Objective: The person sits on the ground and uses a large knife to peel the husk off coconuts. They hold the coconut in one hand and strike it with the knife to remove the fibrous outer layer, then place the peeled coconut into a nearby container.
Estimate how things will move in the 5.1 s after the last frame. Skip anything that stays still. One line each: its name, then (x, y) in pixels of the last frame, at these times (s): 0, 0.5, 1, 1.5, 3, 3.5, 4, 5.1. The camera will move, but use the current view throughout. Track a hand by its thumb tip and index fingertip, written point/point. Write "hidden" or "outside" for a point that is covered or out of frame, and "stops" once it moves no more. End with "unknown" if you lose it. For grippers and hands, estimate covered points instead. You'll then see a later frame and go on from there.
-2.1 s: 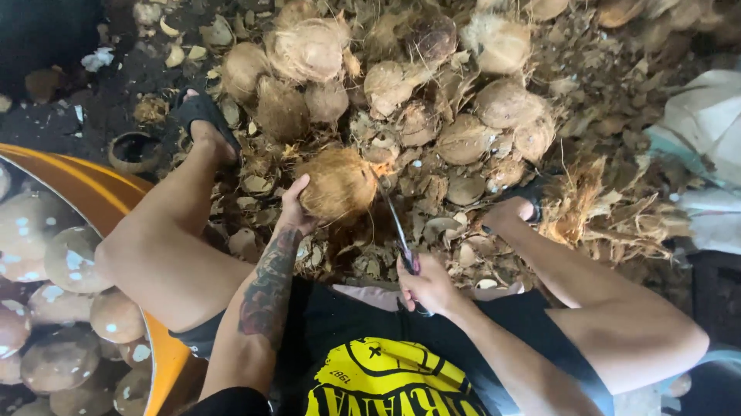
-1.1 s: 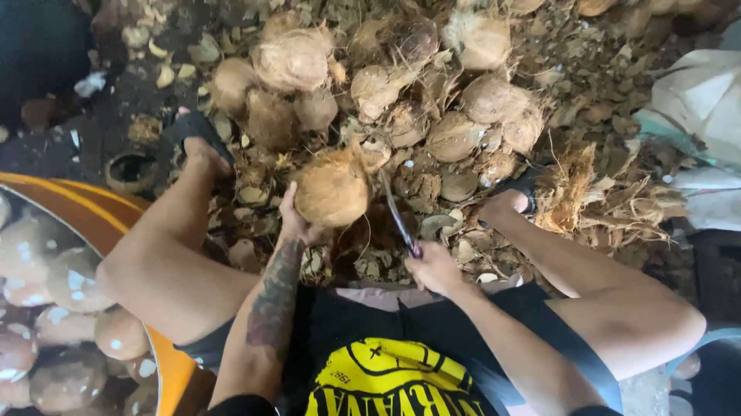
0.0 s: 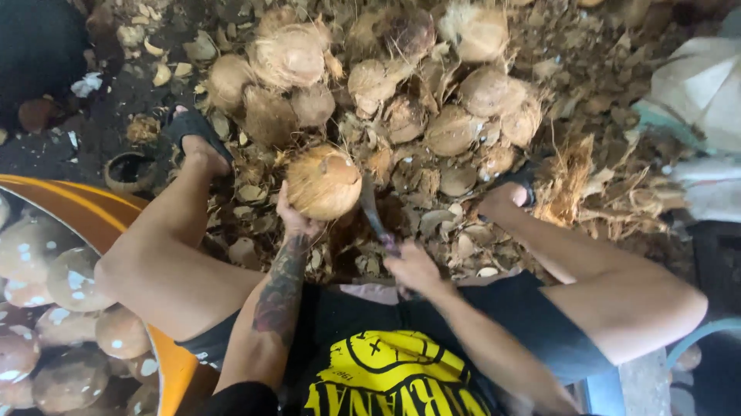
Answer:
brown coconut: (323, 183) (327, 183) (324, 184) (344, 186) (329, 182) (332, 177) (322, 185) (331, 185)
large curved knife: (376, 220) (390, 218) (490, 285) (390, 211) (448, 247) (401, 185) (385, 219) (412, 166)
left hand: (283, 176)/(309, 166) (287, 172)/(315, 170) (287, 179)/(310, 172) (304, 172)/(330, 165) (294, 174)/(316, 166) (288, 179)/(320, 166) (277, 167)/(308, 157) (288, 171)/(315, 160)
right hand: (390, 263)/(397, 274) (384, 249)/(386, 253) (412, 256)/(410, 261) (372, 267)/(378, 278) (401, 252)/(403, 262) (379, 239)/(381, 244) (391, 258)/(394, 262) (376, 224)/(382, 232)

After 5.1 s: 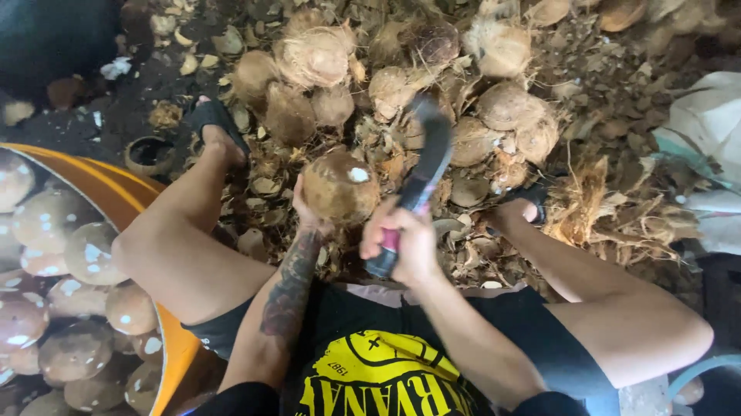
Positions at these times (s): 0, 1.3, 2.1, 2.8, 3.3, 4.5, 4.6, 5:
large curved knife: (424, 173) (521, 236) (367, 216) (510, 233) (444, 183) (452, 188) (490, 309) (387, 220)
left hand: (300, 170)/(326, 161) (292, 169)/(309, 166) (312, 167)/(334, 165) (300, 159)/(332, 164) (309, 165)/(335, 169) (310, 165)/(326, 170) (317, 167)/(325, 172) (311, 161)/(337, 166)
right hand: (385, 227)/(390, 236) (415, 239)/(411, 250) (359, 274)/(368, 293) (410, 234)/(408, 247) (418, 246)/(420, 244) (406, 248)/(404, 257) (406, 246)/(402, 252) (403, 268)/(408, 274)

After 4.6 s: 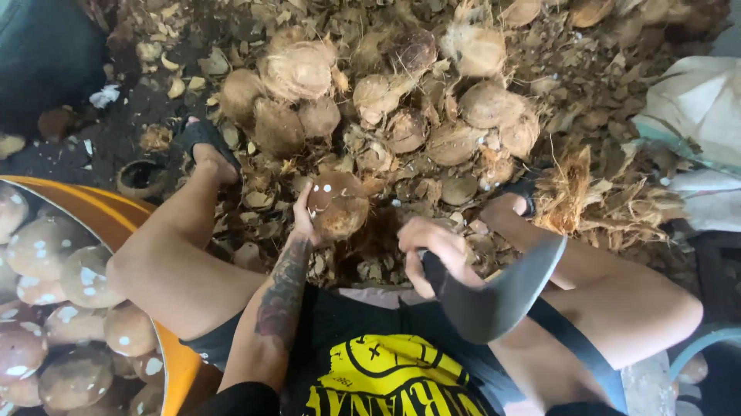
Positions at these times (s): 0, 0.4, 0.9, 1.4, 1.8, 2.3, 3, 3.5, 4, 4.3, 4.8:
brown coconut: (337, 205) (344, 193) (344, 209) (333, 189) (337, 188) (331, 186) (330, 186) (338, 189) (333, 189) (326, 181) (329, 192)
large curved knife: (492, 300) (386, 221) (417, 211) (405, 242) (493, 280) (540, 272) (378, 216) (497, 277) (484, 209) (404, 233) (385, 218)
left hand: (313, 175)/(322, 180) (307, 170)/(334, 173) (323, 177)/(335, 184) (305, 173)/(320, 169) (319, 176)/(316, 168) (316, 176)/(306, 162) (310, 179)/(312, 170) (309, 174)/(326, 177) (300, 173)/(322, 175) (290, 171)/(313, 170) (298, 174)/(319, 174)
right hand: (406, 245)/(402, 250) (404, 268)/(410, 274) (416, 244)/(421, 251) (395, 263)/(398, 268) (399, 247)/(404, 250) (404, 243)/(406, 243) (389, 256)/(394, 262) (398, 255)/(392, 261) (405, 239)/(404, 246) (397, 267)/(395, 269) (397, 257)/(402, 262)

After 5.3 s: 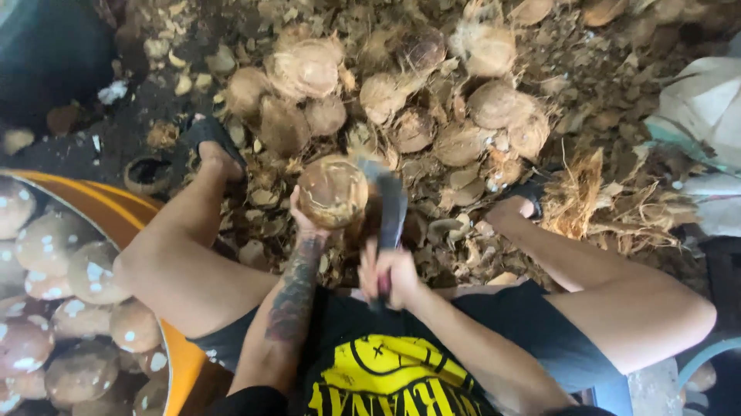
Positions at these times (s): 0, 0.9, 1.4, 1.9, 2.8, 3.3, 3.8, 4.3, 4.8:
brown coconut: (332, 192) (340, 195) (346, 212) (347, 194) (340, 198) (337, 191) (332, 185) (334, 197) (338, 192)
large curved knife: (390, 214) (393, 208) (418, 245) (430, 194) (498, 294) (382, 223) (462, 284) (470, 259) (437, 173)
left hand: (309, 177)/(329, 176) (312, 167)/(335, 170) (324, 189)/(340, 193) (313, 185)/(343, 180) (305, 180)/(324, 183) (296, 176)/(325, 171) (295, 167)/(319, 167) (303, 176)/(323, 178) (292, 175)/(328, 170)
right hand: (374, 273)/(377, 273) (376, 264)/(378, 264) (409, 263)/(413, 274) (402, 247)/(404, 243) (405, 264)/(402, 270) (377, 274)/(379, 278) (398, 271)/(398, 273) (405, 258)/(401, 266) (420, 249)/(421, 243)

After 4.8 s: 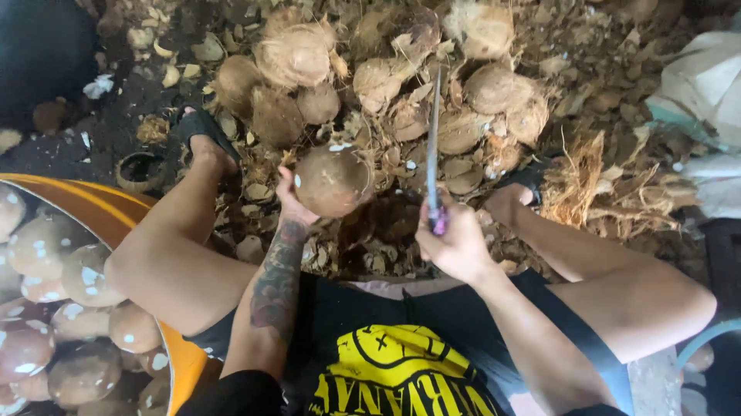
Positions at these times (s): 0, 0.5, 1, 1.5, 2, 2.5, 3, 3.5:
brown coconut: (332, 180) (343, 188) (315, 169) (336, 188) (338, 188) (347, 195) (350, 196) (354, 204)
large curved knife: (433, 156) (380, 211) (462, 160) (402, 197) (395, 208) (412, 205) (401, 206) (374, 218)
left hand: (284, 166)/(321, 158) (310, 180)/(331, 175) (281, 170)/(314, 157) (295, 168)/(323, 164) (303, 166)/(328, 165) (298, 171)/(317, 172) (324, 179)/(343, 181) (340, 193)/(352, 181)
right hand: (419, 235)/(420, 229) (387, 266)/(389, 272) (383, 230)/(384, 228) (405, 241)/(409, 241) (403, 249)/(404, 244) (416, 242)/(418, 245) (409, 239)/(411, 240) (402, 252)/(397, 236)

